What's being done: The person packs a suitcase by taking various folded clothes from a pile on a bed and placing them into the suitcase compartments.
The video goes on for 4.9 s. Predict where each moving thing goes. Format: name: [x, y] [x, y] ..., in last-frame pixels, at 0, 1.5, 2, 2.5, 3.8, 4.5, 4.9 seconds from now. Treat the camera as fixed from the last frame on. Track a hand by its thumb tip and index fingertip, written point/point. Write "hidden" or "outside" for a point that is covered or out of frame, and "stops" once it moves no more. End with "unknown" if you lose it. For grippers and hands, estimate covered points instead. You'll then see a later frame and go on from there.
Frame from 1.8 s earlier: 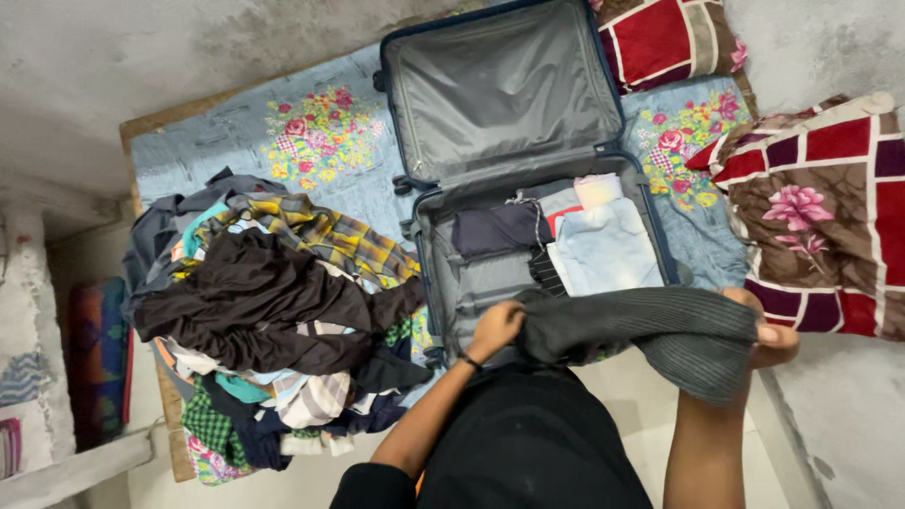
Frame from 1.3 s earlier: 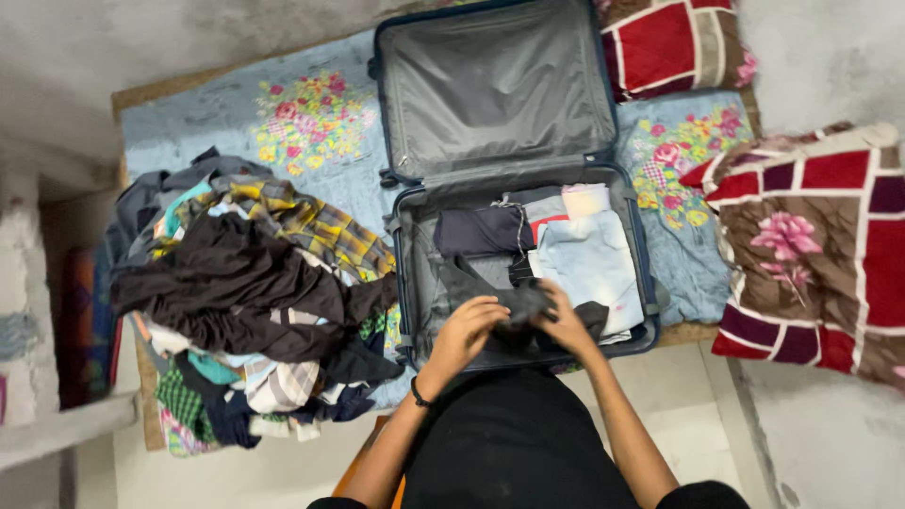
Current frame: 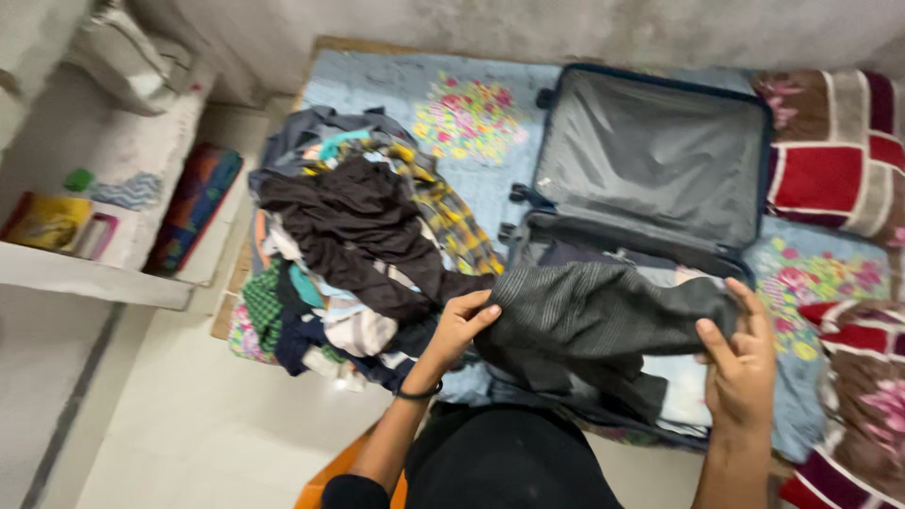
dark gray checked trousers: [601, 322] [336, 223] [325, 232] [338, 243] stops
light blue jeans: [682, 385] [682, 385] [682, 385] [682, 385] [672, 378] [653, 397] [624, 396]
left hand: [499, 309]/[508, 295] [336, 237]/[312, 211] [346, 302]/[332, 283] [508, 358]/[508, 326] [551, 426]/[542, 412] [618, 376]/[615, 380] [560, 388]/[557, 372]
right hand: [700, 323]/[732, 280] [374, 239]/[381, 211] [416, 338]/[413, 321] [546, 366]/[552, 352] [652, 415]/[657, 421] [664, 417]/[660, 417] [543, 414]/[548, 416]

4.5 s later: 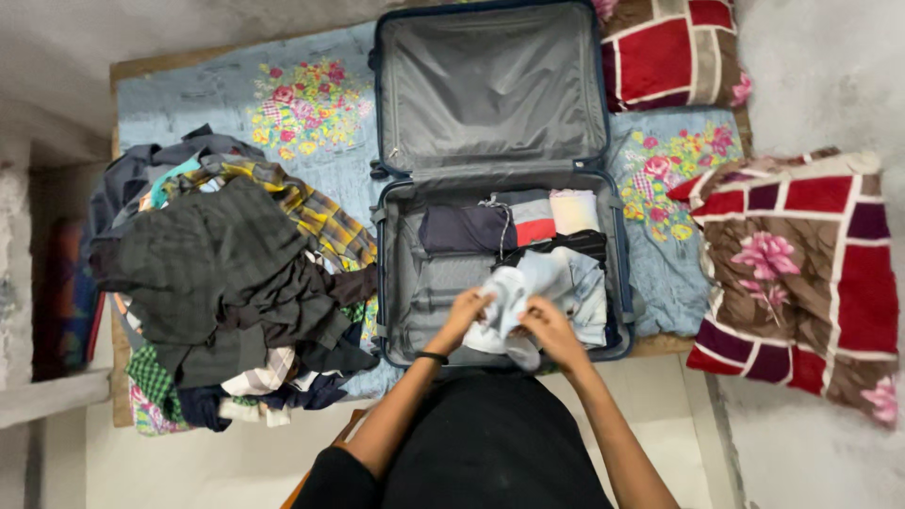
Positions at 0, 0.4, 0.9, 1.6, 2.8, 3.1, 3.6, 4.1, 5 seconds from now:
light blue jeans: [534, 297] [510, 306] [490, 309] [442, 307] [424, 294] [371, 298] [229, 326] [59, 291] [189, 258]
left hand: [492, 293]/[494, 297] [442, 326]/[441, 311] [427, 309]/[443, 311] [325, 306]/[342, 304] [349, 274]/[340, 255] [277, 287]/[260, 273] outside outside [175, 294]/[141, 286]
right hand: [521, 317]/[520, 318] [430, 355]/[437, 354] [525, 298]/[520, 298] [556, 304]/[563, 283] [496, 312]/[505, 283] [448, 289]/[447, 261] [353, 265]/[347, 238] [94, 207]/[84, 178] [221, 263]/[208, 234]

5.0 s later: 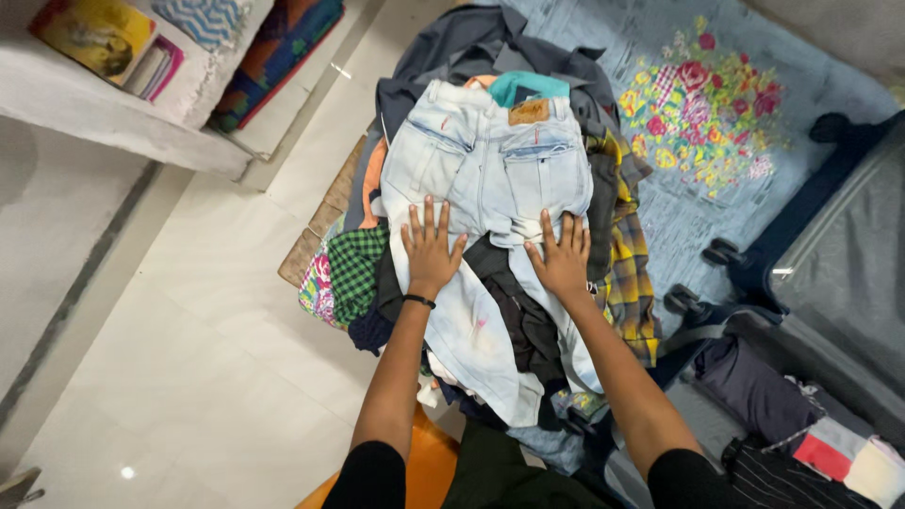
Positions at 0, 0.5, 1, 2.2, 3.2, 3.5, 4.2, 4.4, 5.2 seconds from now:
light blue jeans: [488, 198] [472, 207] [492, 217] stops
black pinstriped trousers: [785, 481] [785, 481] [785, 481] outside outside outside outside outside outside
left hand: [466, 237]/[447, 203] [461, 310]/[443, 277] [604, 444]/[613, 400] outside outside outside outside outside outside
right hand: [527, 245]/[545, 211] [533, 348]/[536, 310] [626, 466]/[625, 452] outside outside outside outside outside outside

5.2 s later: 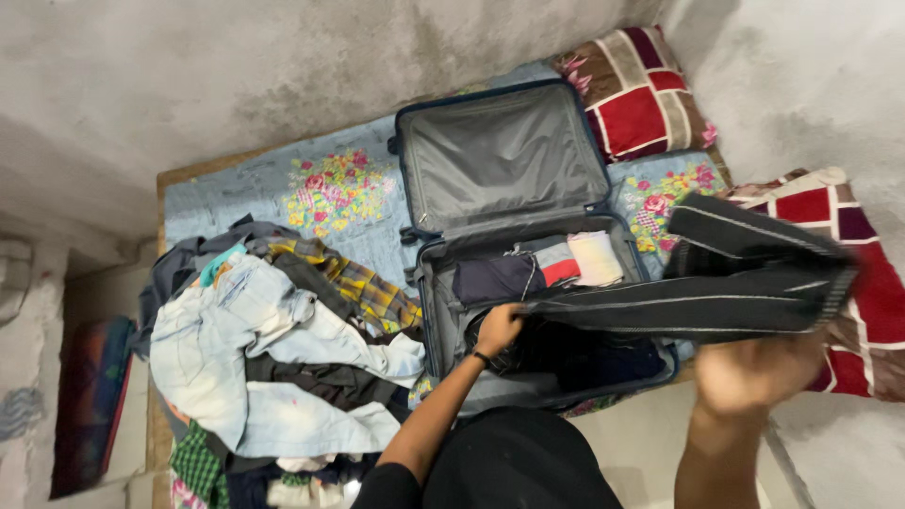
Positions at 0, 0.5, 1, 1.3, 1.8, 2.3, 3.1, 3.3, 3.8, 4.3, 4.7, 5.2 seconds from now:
black pinstriped trousers: [665, 300] [532, 297] [515, 296] [523, 311] [503, 272] [371, 233] [264, 341] [279, 351] [268, 338] [237, 355] [238, 354] [248, 359]
left hand: [522, 317]/[526, 303] [477, 269]/[485, 263] [486, 285]/[483, 263] [505, 381]/[489, 332] [379, 302]/[388, 285] [44, 381]/outside [117, 394]/[80, 390] [195, 384]/[155, 385] [229, 359]/[193, 359] [284, 404]/[256, 396] [353, 398]/[331, 371] [457, 375]/[450, 343]
right hand: [823, 295]/[801, 268] [532, 340]/[560, 291] [506, 311]/[497, 303] [534, 288]/[528, 271] [599, 270]/[602, 254] [464, 165]/[469, 141] [202, 264]/[189, 231] [253, 304]/[240, 273] [288, 331]/[274, 309] [347, 397]/[327, 374] [414, 385]/[401, 363] [530, 370]/[535, 340]

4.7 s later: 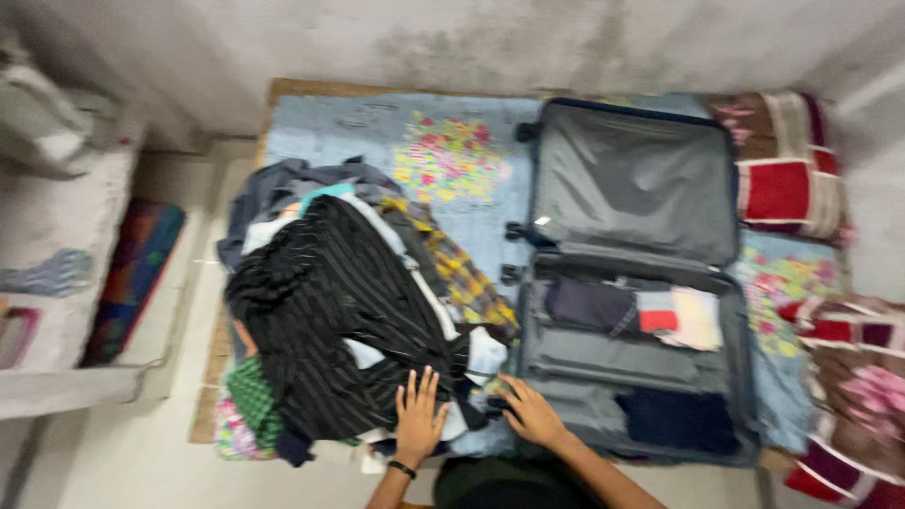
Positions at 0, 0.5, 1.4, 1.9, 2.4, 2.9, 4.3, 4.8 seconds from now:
black pinstriped trousers: [337, 314] [300, 272] stops
navy garment with yellow print: [676, 421] [676, 421] [689, 434] [707, 431] [670, 389] [678, 414] [586, 369] [427, 324]
left hand: [445, 404]/[433, 372] [546, 417]/[547, 383] [588, 448]/[574, 416] [666, 421]/[658, 399] [670, 458]/[657, 446] [674, 467]/[663, 421] [504, 362]/[518, 375] [297, 363]/[317, 375]
right hand: [504, 413]/[497, 386] [616, 439]/[630, 412] [704, 436]/[718, 420] [750, 477]/[738, 468] [712, 410]/[714, 389] [719, 413]/[712, 401] [678, 328]/[667, 309] [511, 218]/[501, 205]

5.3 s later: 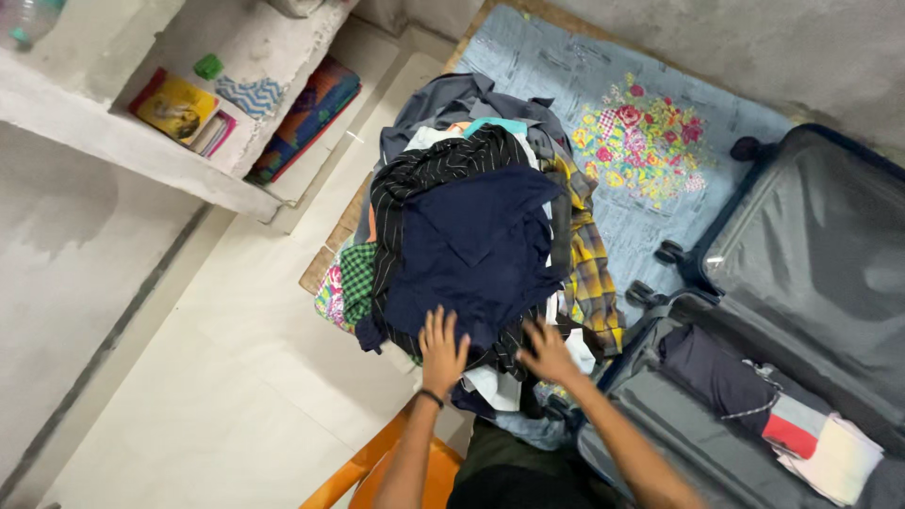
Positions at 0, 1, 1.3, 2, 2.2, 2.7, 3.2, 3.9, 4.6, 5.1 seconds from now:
left hand: [467, 336]/[452, 312] [584, 436]/[573, 382] [574, 433]/[563, 409] [573, 432]/[568, 410] [576, 433]/[568, 411] [583, 462]/[579, 419] [578, 464]/[603, 441] [582, 466]/[603, 439] [606, 396]/[584, 352] [597, 394]/[585, 377]
right hand: [516, 348]/[526, 314] [614, 489]/[616, 484] outside/[631, 507] outside outside outside outside outside outside outside

